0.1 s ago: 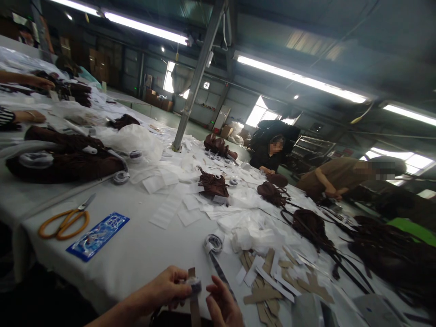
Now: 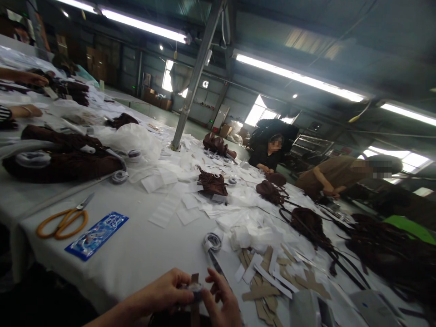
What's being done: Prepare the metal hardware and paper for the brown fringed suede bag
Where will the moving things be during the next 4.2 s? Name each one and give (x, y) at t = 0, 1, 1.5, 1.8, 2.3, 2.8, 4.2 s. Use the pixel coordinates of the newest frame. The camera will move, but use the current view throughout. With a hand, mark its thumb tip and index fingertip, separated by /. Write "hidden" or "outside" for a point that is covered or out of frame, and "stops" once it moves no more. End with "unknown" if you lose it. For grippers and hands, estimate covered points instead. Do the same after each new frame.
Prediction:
coiled strap wrapped in white paper: (196, 290) (194, 292) (192, 292) (193, 298) (194, 288) (191, 292) (191, 299)
left hand: (195, 297)/(194, 300) (197, 291)/(193, 300) (197, 294)/(190, 302) (197, 302)/(194, 309) (193, 290)/(196, 300) (195, 274)/(190, 293) (187, 299)/(196, 305)
right hand: (203, 289)/(205, 273) (199, 307)/(190, 308) (200, 302)/(192, 307) (200, 294)/(194, 295) (196, 295)/(194, 282) (197, 298)/(193, 285) (198, 286)/(194, 281)

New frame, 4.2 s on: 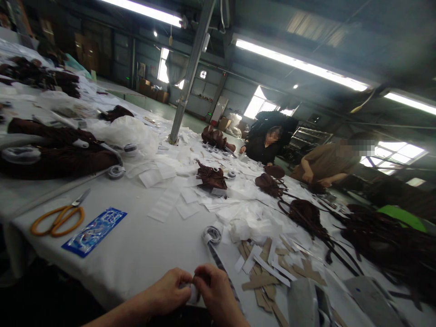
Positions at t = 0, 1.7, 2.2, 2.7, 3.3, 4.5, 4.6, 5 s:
coiled strap wrapped in white paper: (193, 291) hidden hidden (191, 281) (190, 277) (169, 254) (165, 254) (169, 259)
right hand: (199, 278)/(196, 273) outside outside (196, 293)/(189, 304) (192, 278)/(188, 296) (185, 282)/(179, 289) (172, 283)/(165, 303) (163, 269)/(159, 289)

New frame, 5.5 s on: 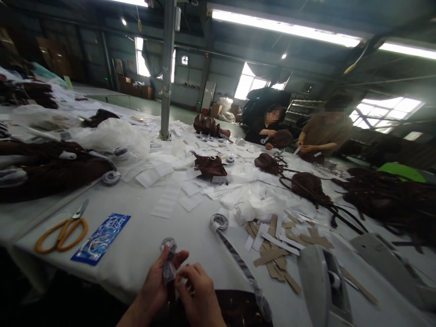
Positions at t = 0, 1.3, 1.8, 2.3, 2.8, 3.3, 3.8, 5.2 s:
brown fringed suede bag: (232, 309) (214, 306) (207, 272) (217, 280) (210, 282) (215, 286) (213, 289) (213, 289)
coiled strap wrapped in white paper: (168, 248) (195, 216) (184, 212) stops
left hand: (173, 245)/(180, 252) (197, 227)/(189, 206) (209, 287)/(225, 284) (203, 252)/(205, 252) (220, 253)/(214, 262) (222, 266)/(218, 270) (221, 267)/(222, 265) (224, 253)/(219, 264)
right hand: (182, 284)/(176, 282) (250, 267)/(250, 271) (216, 245)/(217, 230) (246, 248)/(241, 242) (215, 260)/(213, 271) (228, 256)/(224, 248) (226, 258)/(218, 273) (228, 262)/(223, 280)

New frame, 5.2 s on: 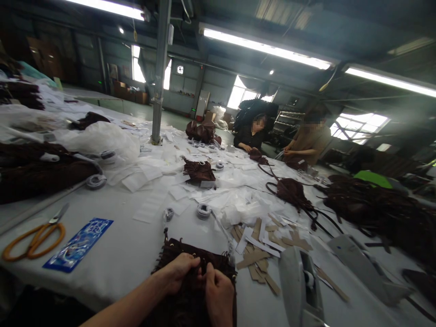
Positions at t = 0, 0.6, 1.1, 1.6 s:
left hand: (206, 254)/(200, 265) (205, 260)/(196, 267) (203, 260)/(198, 268) (196, 257)/(200, 261)
right hand: (208, 262)/(203, 279) (208, 250)/(204, 259) (206, 251)/(210, 261) (210, 253)/(204, 271)

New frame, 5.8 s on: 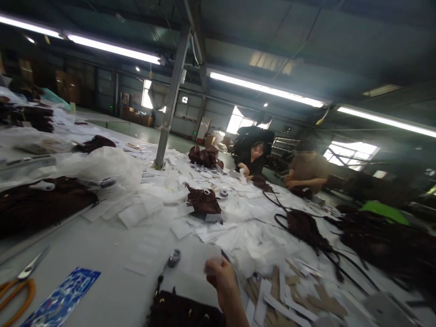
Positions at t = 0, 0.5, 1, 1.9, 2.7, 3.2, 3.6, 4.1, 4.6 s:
small white wrapping paper sheet: (213, 257) outside outside outside outside outside outside outside outside
right hand: (208, 259)/(208, 257) outside outside outside unknown

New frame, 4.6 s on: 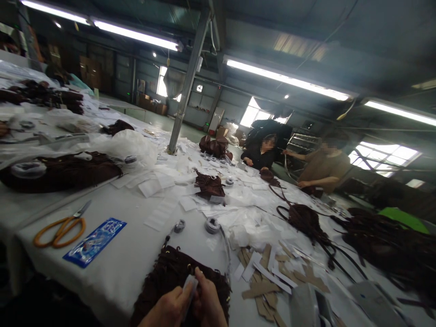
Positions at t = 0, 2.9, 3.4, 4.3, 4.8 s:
small white wrapping paper sheet: (189, 292) (186, 288) (183, 296) (184, 284) (189, 288)
right hand: (196, 268)/(195, 286) (210, 306)/(207, 319) (188, 276)/(196, 303) (192, 281)/(190, 290) (183, 289)/(178, 297)

